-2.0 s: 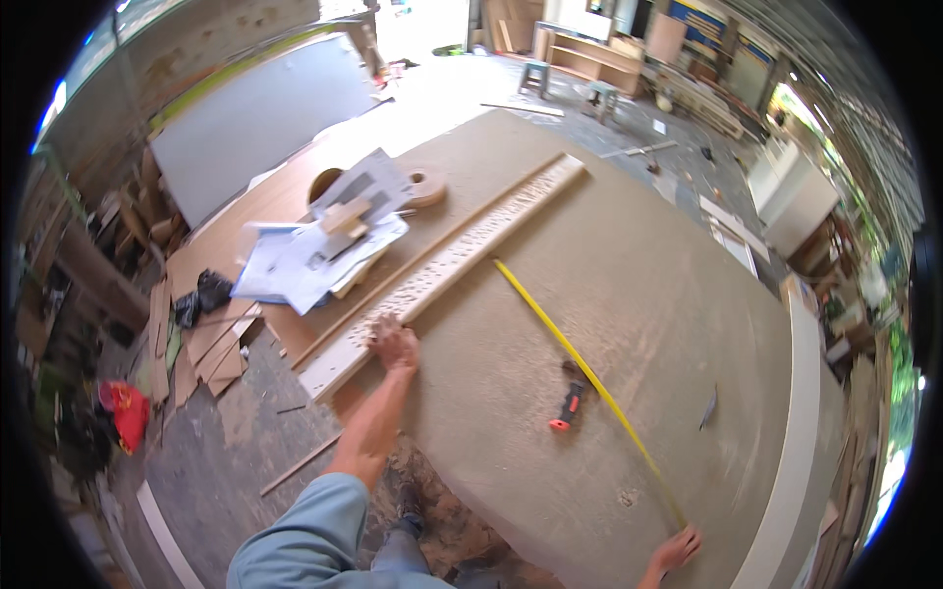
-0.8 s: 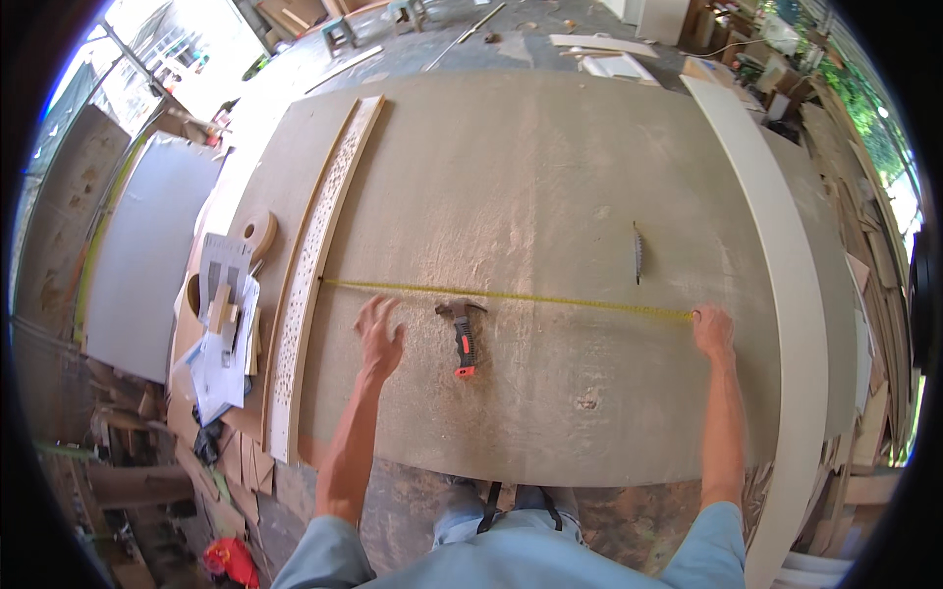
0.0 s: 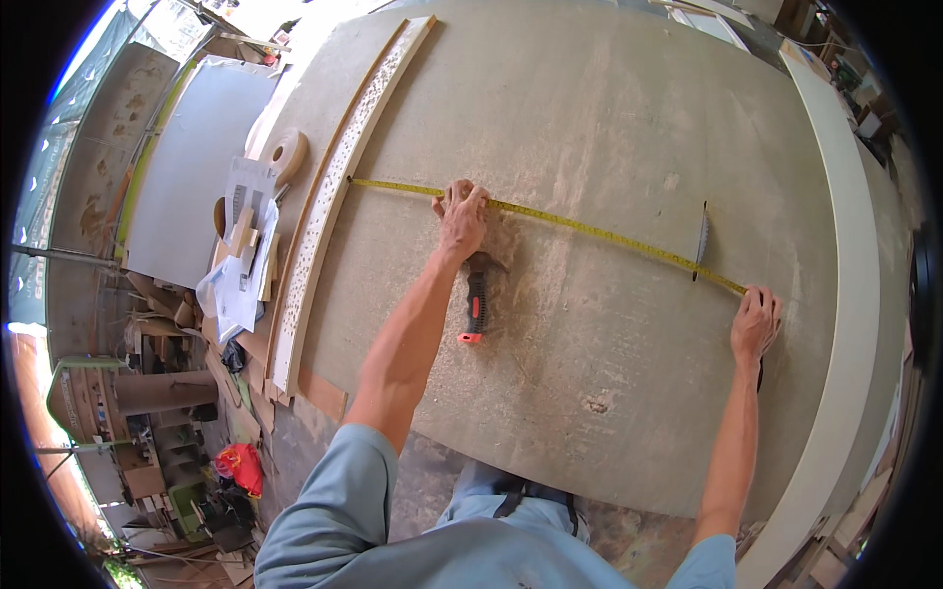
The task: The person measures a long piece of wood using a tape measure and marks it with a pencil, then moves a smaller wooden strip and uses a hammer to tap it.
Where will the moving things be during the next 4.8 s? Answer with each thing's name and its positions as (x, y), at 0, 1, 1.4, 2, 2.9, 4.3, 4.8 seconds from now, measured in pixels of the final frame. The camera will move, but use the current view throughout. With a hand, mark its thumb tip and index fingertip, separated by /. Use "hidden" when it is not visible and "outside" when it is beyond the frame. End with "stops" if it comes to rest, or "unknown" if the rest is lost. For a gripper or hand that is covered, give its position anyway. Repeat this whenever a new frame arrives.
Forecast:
long white wooden strip with nail holes: (324, 194) (324, 194) (324, 194) (324, 194) (324, 194) (317, 154) (319, 153)
left hand: (481, 205)/(487, 198) (463, 194)/(467, 189) (460, 192)/(463, 188) (460, 192)/(461, 187) (433, 189)/(430, 173) (290, 297)/(273, 299) (291, 297)/(274, 299)

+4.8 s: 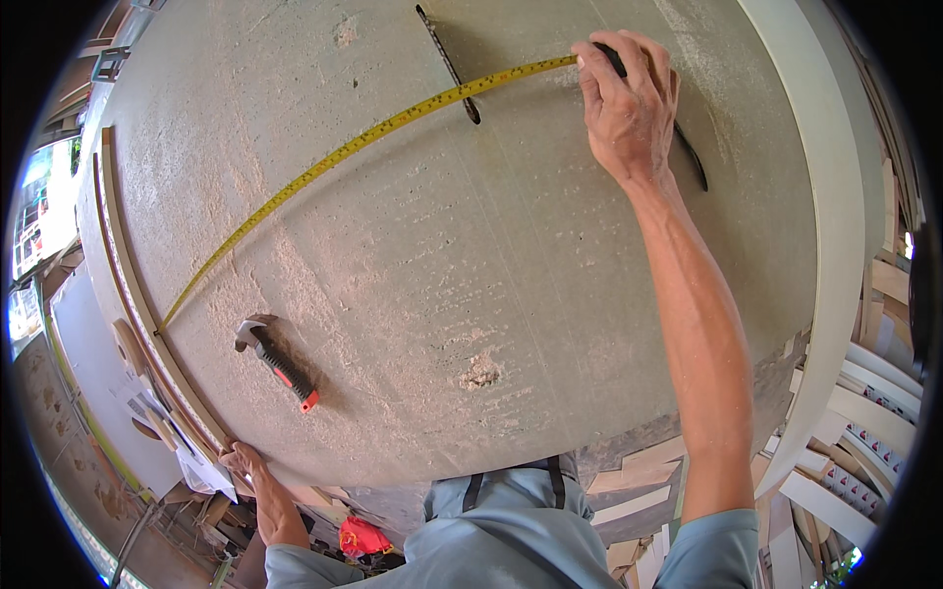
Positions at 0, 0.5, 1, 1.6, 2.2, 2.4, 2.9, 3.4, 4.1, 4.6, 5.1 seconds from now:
tape measure with black case and yellow blade: (607, 61) (606, 62) (619, 69) (689, 291) (563, 403) (430, 426) (282, 517) (224, 446) hidden hidden hidden
claw hammer with black and red handle: (276, 358) (276, 358) (276, 358) (276, 358) (276, 358) (276, 358) (276, 358) (318, 299) (275, 484) (227, 512) (224, 512)
long white wooden strip with nail holes: (139, 321) (138, 324) (170, 318) (190, 342) (197, 350) (188, 365) (177, 349) stops
left hand: (228, 434)/(223, 447) (230, 434)/(224, 445) (231, 413)/(222, 432) (292, 491)/(296, 486) (287, 485)/(286, 476) (284, 493)/(272, 485) (290, 519)/(276, 493) (235, 446)/(216, 442) (205, 403)/(182, 390) (205, 381)/(192, 352) unknown

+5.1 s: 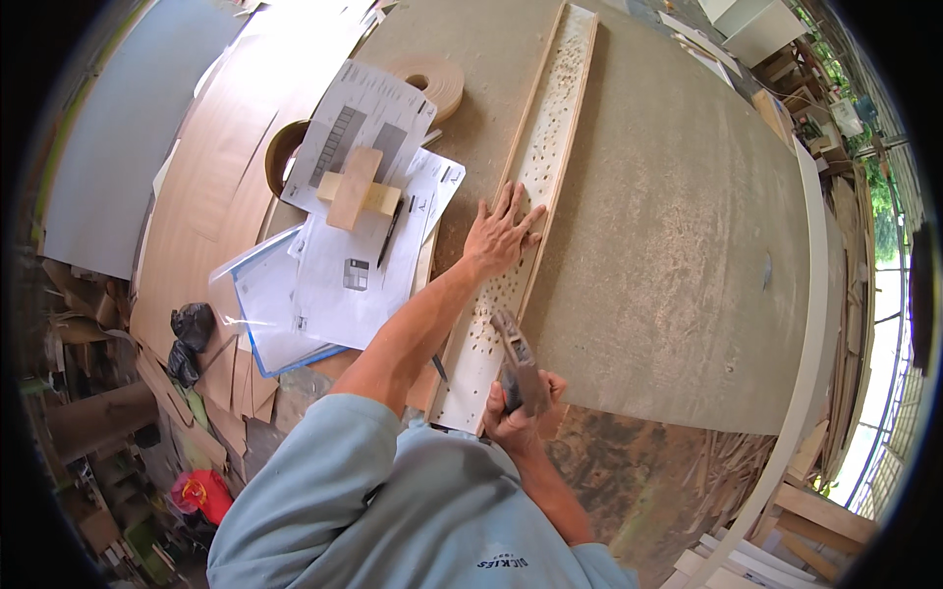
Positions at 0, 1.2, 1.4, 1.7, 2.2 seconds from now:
claw hammer with black and red handle: (516, 375) (566, 296) (580, 209) (553, 164) (550, 159)
right hand: (489, 374)/(505, 373) (547, 313)/(554, 330) (565, 229)/(570, 250) (546, 179)/(558, 199) (549, 172)/(564, 189)

